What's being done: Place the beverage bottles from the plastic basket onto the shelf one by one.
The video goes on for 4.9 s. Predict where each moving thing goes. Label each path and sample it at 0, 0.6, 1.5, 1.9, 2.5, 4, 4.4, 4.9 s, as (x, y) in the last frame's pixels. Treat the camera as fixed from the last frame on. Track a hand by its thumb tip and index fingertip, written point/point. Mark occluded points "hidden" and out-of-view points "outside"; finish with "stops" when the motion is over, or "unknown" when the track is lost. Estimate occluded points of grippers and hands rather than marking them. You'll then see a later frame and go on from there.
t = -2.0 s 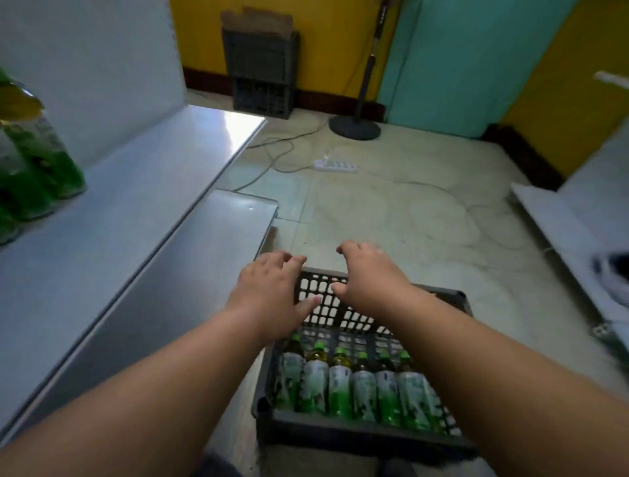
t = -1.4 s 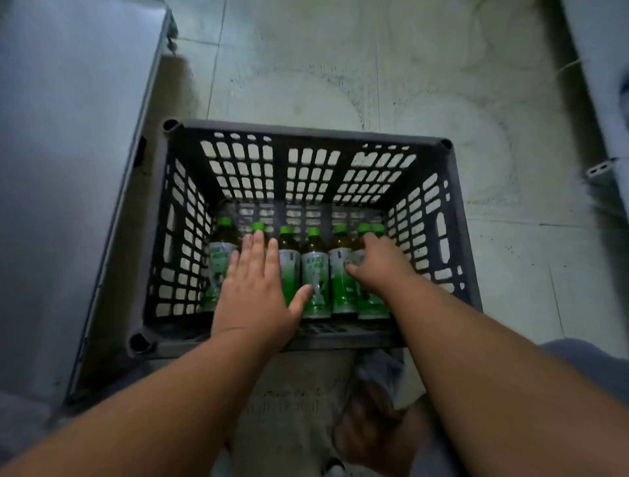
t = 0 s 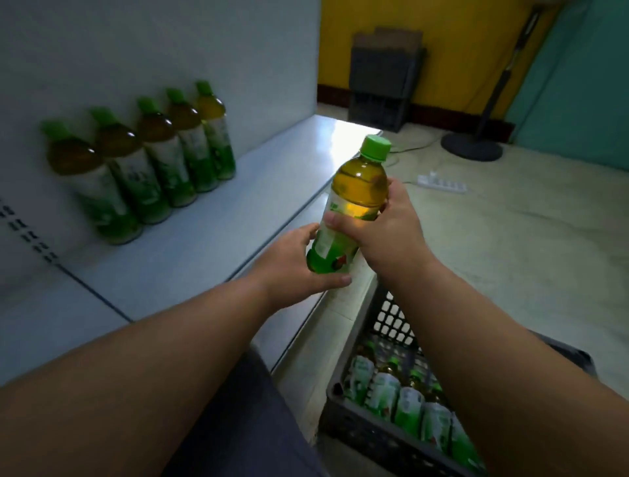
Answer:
green tea bottle with green cap: (348, 207) (248, 151) (253, 129) (242, 123) stops
green tea bottle with green cap: (384, 388) (384, 388) (384, 388) (384, 388) (384, 388) (384, 388) (381, 387) (415, 328)
left hand: (354, 280)/(333, 238) (277, 211)/(264, 195) (275, 208)/(242, 180) (275, 207)/(245, 184) (276, 206)/(244, 183) (392, 354)/(376, 303) (390, 359)/(374, 309) (400, 355)/(382, 300)
right hand: (325, 218)/(360, 186) (238, 167)/(261, 138) (253, 154)/(266, 145) (247, 146)/(255, 137) (262, 168)/(266, 153) (381, 364)/(397, 357) (372, 364)/(398, 355) (399, 315)/(417, 303)

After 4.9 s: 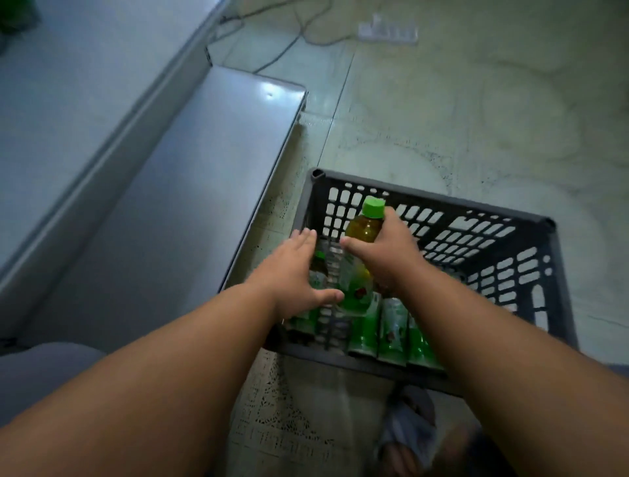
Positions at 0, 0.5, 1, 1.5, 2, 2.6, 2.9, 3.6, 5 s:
green tea bottle with green cap: (361, 256) hidden hidden outside outside outside stops
green tea bottle with green cap: (366, 323) (366, 323) (366, 323) (366, 323) (366, 323) (366, 323) (366, 323) (367, 310) (264, 182)
left hand: (345, 293)/(315, 223) (83, 278)/outside outside outside outside (64, 318)/(5, 206) (339, 296)/(316, 233) (377, 312)/(341, 263) (289, 274)/(219, 184)

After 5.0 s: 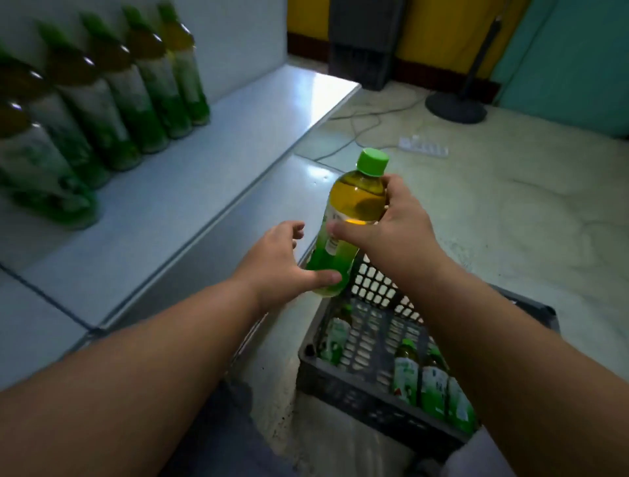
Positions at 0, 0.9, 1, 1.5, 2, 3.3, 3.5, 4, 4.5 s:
green tea bottle with green cap: (348, 222) (123, 143) (127, 144) (96, 136) (86, 135) stops
green tea bottle with green cap: (406, 372) hidden hidden hidden hidden (408, 367) (405, 373) (416, 349) (404, 262)
left hand: (344, 281)/(305, 225) (160, 234)/(129, 204) (157, 234)/(125, 204) (156, 238)/(121, 208) (159, 238)/(122, 208) (417, 354)/(382, 308) (419, 355)/(383, 309) (416, 360)/(383, 314) (383, 309)/(355, 246)
right hand: (327, 225)/(358, 186) (110, 164)/(140, 121) (132, 183)/(148, 155) (104, 172)/(117, 152) (126, 203)/(132, 170) (395, 356)/(416, 343) (390, 358)/(416, 350) (403, 343)/(419, 331) (382, 260)/(407, 217)

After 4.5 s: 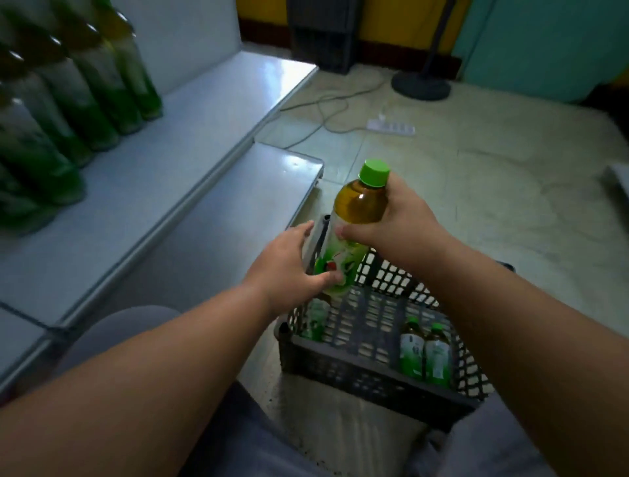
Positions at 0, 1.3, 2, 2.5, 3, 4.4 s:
green tea bottle with green cap: (352, 228) (97, 128) (55, 107) stops
green tea bottle with green cap: (412, 349) (412, 349) (412, 349) (412, 349) (412, 349) (411, 305)
left hand: (342, 278)/(314, 222) (136, 221)/(99, 189) (138, 221)/(101, 192) (237, 218)/(223, 176) (401, 314)/(390, 283) (404, 334)/(377, 292)
right hand: (333, 230)/(356, 187) (99, 159)/(118, 133) (82, 159)/(101, 122) (266, 213)/(278, 165) (413, 315)/(428, 289) (400, 306)/(416, 291)

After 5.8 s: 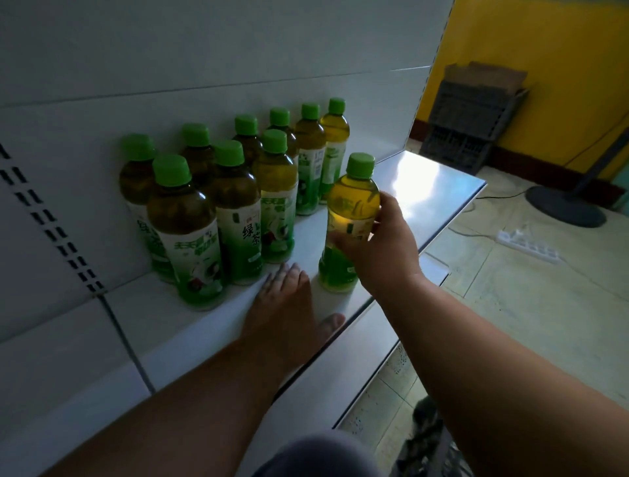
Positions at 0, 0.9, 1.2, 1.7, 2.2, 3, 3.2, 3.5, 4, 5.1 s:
green tea bottle with green cap: (349, 224) (310, 182) stops
green tea bottle with green cap: outside outside outside outside outside (457, 460) (535, 455) outside (438, 227) (349, 186)
left hand: (341, 309)/(301, 260) (337, 310)/(301, 259) (337, 306)/(296, 260) (565, 460)/(540, 378) outside/(481, 412) outside/(460, 400) outside/(483, 385) (595, 461)/(543, 353) (406, 295)/(372, 228) (366, 283)/(333, 240)
right hand: (329, 233)/(360, 199) (309, 228)/(310, 209) (332, 258)/(344, 227) (572, 459)/(574, 406) outside/(507, 463) (444, 450)/(456, 451) (513, 440)/(530, 433) (584, 374)/(619, 354) (412, 227)/(448, 200) (350, 231)/(354, 223)

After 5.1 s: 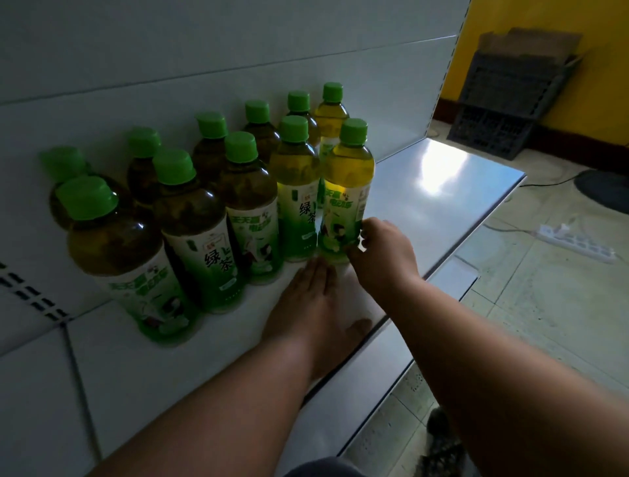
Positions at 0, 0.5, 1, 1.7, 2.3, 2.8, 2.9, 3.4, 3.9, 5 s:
green tea bottle with green cap: (345, 192) (330, 173) (326, 176) stops
green tea bottle with green cap: outside outside outside outside outside outside outside (589, 316) (416, 208) (353, 163)
left hand: (366, 310)/(329, 255) (365, 314)/(329, 260) (386, 317)/(360, 264) outside outside outside outside (606, 451)/(517, 315) (403, 301)/(362, 236) (382, 275)/(353, 230)
right hand: (349, 244)/(355, 234) (331, 221)/(342, 202) (443, 318)/(456, 272) outside outside outside outside (619, 381)/outside (400, 223)/(449, 179) (356, 194)/(369, 182)

